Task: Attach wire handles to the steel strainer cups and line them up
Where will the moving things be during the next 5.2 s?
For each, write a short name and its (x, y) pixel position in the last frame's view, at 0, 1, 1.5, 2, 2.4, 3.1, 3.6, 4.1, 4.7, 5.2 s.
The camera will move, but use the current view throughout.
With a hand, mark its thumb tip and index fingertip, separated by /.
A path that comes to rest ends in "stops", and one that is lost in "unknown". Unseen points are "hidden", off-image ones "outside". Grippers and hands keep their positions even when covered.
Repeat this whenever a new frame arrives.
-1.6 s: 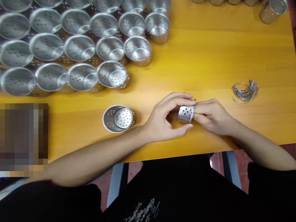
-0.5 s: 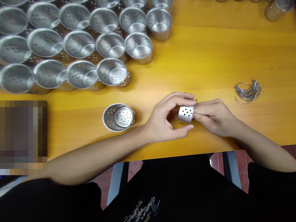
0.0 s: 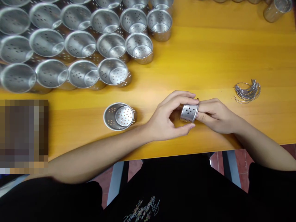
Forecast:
perforated steel strainer cup: (190, 112) (185, 111) (185, 111) (184, 110) (185, 108) (186, 109) (187, 109) (187, 109) (187, 109) (180, 101)
thin curved wire handle: hidden (195, 110) (193, 110) (192, 110) (195, 105) hidden hidden hidden hidden (198, 103)
left hand: (196, 130)/(198, 104) (194, 129)/(193, 104) (194, 129)/(192, 104) (193, 128)/(190, 103) (193, 128)/(194, 101) (194, 126)/(196, 101) (194, 127)/(196, 102) (193, 129)/(196, 102) (194, 129)/(196, 102) (181, 116)/(181, 88)
right hand: (191, 115)/(201, 123) (191, 114)/(205, 124) (191, 114)/(206, 123) (191, 113)/(206, 123) (194, 108)/(199, 118) (190, 114)/(197, 120) (189, 114)/(195, 120) (189, 113)/(190, 119) (189, 115)/(190, 120) (198, 109)/(196, 111)

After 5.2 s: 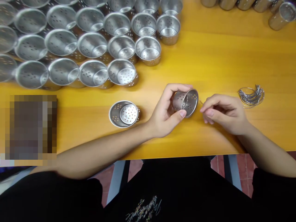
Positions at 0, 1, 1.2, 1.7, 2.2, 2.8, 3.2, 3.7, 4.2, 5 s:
perforated steel strainer cup: (186, 102) (182, 98) (182, 97) (184, 98) (188, 102) (188, 103) (190, 106) (188, 108) (189, 109) (190, 108)
thin curved wire handle: (203, 105) (219, 86) (217, 102) (222, 95) (203, 104) (204, 104) (199, 107) (197, 109) (199, 108) hidden
left hand: (186, 118)/(187, 90) (185, 112)/(185, 84) (187, 114)/(188, 85) (190, 118)/(190, 87) (194, 123)/(196, 92) (195, 124)/(197, 94) (198, 126)/(200, 98) (196, 125)/(198, 100) (196, 126)/(199, 104) (196, 122)/(200, 102)
right hand: (204, 111)/(201, 113) (218, 86)/(211, 95) (213, 95)/(205, 99) (224, 87)/(223, 107) (209, 101)/(218, 117) (209, 102)/(215, 117) (199, 110)/(212, 120) (194, 114)/(212, 122) (194, 112)/(211, 121) (198, 109)/(205, 119)

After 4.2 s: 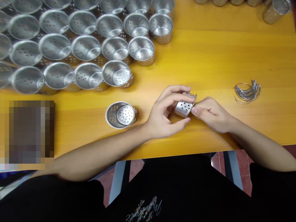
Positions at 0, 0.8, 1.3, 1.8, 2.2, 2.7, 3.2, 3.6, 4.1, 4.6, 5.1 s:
perforated steel strainer cup: (185, 107) (180, 108) (180, 106) (179, 106) (179, 105) (181, 105) (180, 99) (186, 112) (172, 102) (178, 105) (177, 101)
thin curved wire handle: (194, 106) hidden hidden hidden hidden hidden hidden hidden hidden (197, 94) (192, 96)
left hand: (192, 124)/(193, 102) (192, 120)/(195, 100) (193, 121)/(194, 98) (193, 121)/(194, 97) (193, 121)/(193, 97) (193, 121)/(193, 98) (187, 121)/(191, 91) (197, 134)/(204, 104) (193, 119)/(189, 92) (194, 125)/(191, 95) (192, 120)/(189, 91)
right hand: (189, 110)/(207, 118) (193, 107)/(201, 117) (190, 109)/(197, 119) (190, 109)/(197, 119) (190, 108)/(199, 120) (190, 109)/(199, 120) (193, 101)/(199, 94) (188, 108)/(197, 95) (188, 116)/(177, 109) (195, 97)/(196, 96) (193, 103)/(186, 99)

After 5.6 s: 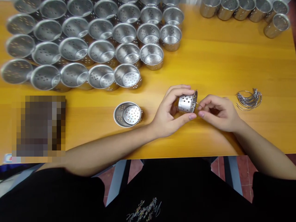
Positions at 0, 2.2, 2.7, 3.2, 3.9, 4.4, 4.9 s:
perforated steel strainer cup: (187, 103) (256, 31) (260, 26) (262, 28) stops
perforated steel strainer cup: (128, 115) (128, 115) (128, 115) (128, 115) (128, 115) (128, 115) (151, 117)
left hand: (196, 122)/(194, 94) (194, 117)/(197, 95) (194, 118)/(200, 101) (198, 125)/(204, 120) (197, 125)/(202, 119) (153, 141)/(148, 110) (161, 125)/(150, 95)
right hand: (198, 113)/(200, 112) (243, 39)/(250, 48) (245, 43)/(254, 37) (231, 78)/(227, 71) (227, 88)/(219, 86) (281, 80)/(273, 79) (244, 109)/(245, 107)

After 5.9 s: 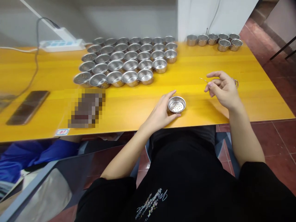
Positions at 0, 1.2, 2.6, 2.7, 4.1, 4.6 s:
perforated steel strainer cup: (176, 105) (182, 92) (178, 86) stops
thin curved wire handle: (205, 81) (187, 82) (187, 80) (187, 80) (187, 83) (185, 82)
left hand: (180, 116)/(176, 92) (177, 102)/(188, 88) (177, 96)/(182, 77) stops
right hand: (205, 82)/(207, 80) (187, 81)/(187, 87) (187, 75)/(190, 83) (188, 75)/(190, 83) (185, 78)/(191, 86) (185, 79)/(189, 87)

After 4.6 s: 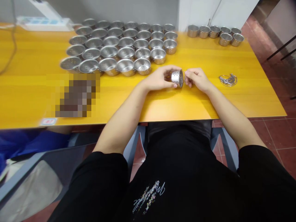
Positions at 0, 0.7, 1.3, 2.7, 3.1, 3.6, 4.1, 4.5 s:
right hand: (185, 70)/(188, 80) (184, 71)/(189, 80) (185, 70)/(189, 80) (180, 77)/(191, 81) (179, 75)/(190, 83) (179, 73)/(185, 71) (179, 74)/(186, 74) (179, 72)/(188, 81)

